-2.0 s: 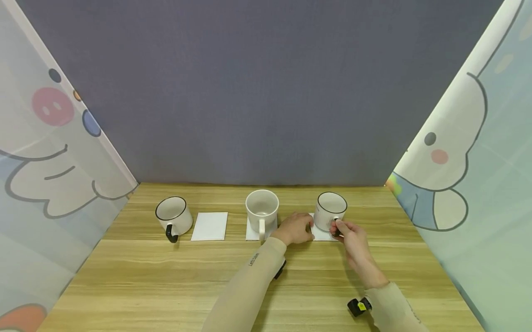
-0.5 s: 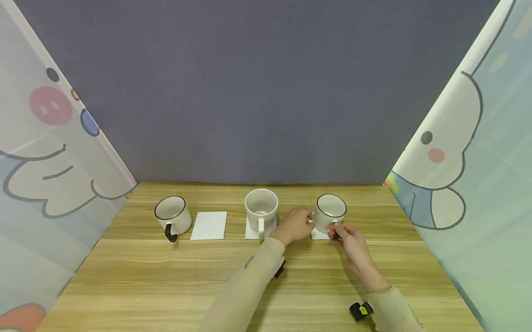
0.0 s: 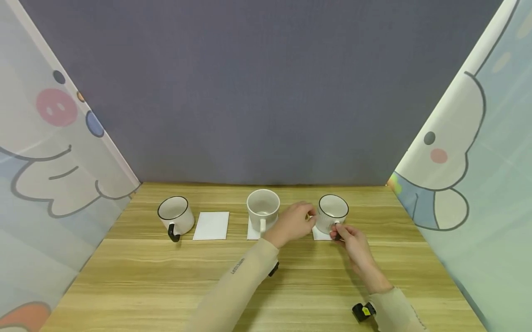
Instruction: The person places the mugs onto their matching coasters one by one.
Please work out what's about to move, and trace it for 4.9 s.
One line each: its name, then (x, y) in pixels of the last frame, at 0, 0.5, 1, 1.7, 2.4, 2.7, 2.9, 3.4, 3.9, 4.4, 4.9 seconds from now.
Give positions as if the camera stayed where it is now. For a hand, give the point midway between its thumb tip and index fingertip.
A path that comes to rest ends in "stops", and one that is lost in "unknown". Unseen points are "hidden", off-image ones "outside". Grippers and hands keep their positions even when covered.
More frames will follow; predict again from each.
left hand: (317, 221) (315, 219) (308, 223) (282, 213) (247, 206) (232, 207) (223, 208) (208, 206) (191, 212) (175, 218) (165, 225)

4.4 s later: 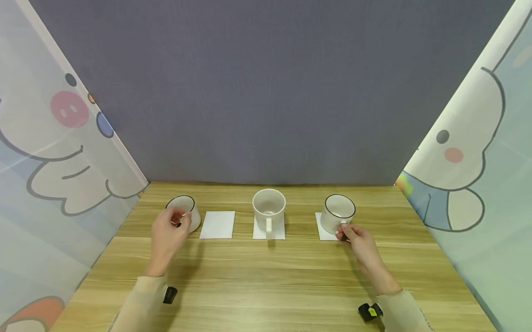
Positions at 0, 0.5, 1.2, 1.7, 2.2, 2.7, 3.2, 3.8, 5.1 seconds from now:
left hand: (181, 217) (172, 224) (174, 229) stops
right hand: (344, 231) (344, 231) (344, 231) (344, 231) (344, 231) (344, 231) (345, 232) (348, 231) (323, 208)

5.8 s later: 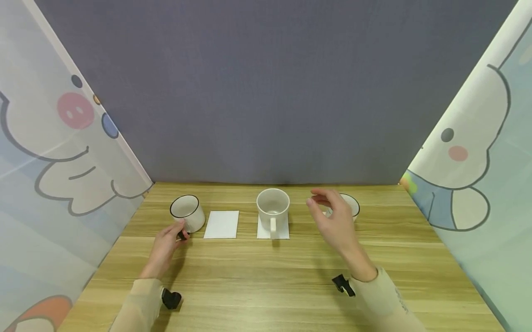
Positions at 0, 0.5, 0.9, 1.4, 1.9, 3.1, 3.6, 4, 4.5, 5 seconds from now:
right hand: (310, 198) (296, 196) (288, 196) (276, 196) (262, 198) (232, 204) (224, 210) (223, 214) (223, 224) (227, 229)

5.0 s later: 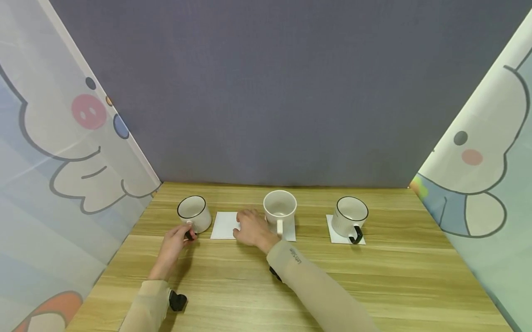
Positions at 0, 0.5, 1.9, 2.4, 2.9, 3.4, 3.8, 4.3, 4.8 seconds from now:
white mug with black rim and handle: (194, 215) (194, 215) (194, 214) (195, 211) (196, 208) (204, 208) (211, 210) (217, 211) (220, 212)
left hand: (186, 231) (186, 231) (186, 228) (186, 227) (187, 226) (194, 225) (201, 226) (207, 228) (211, 229)

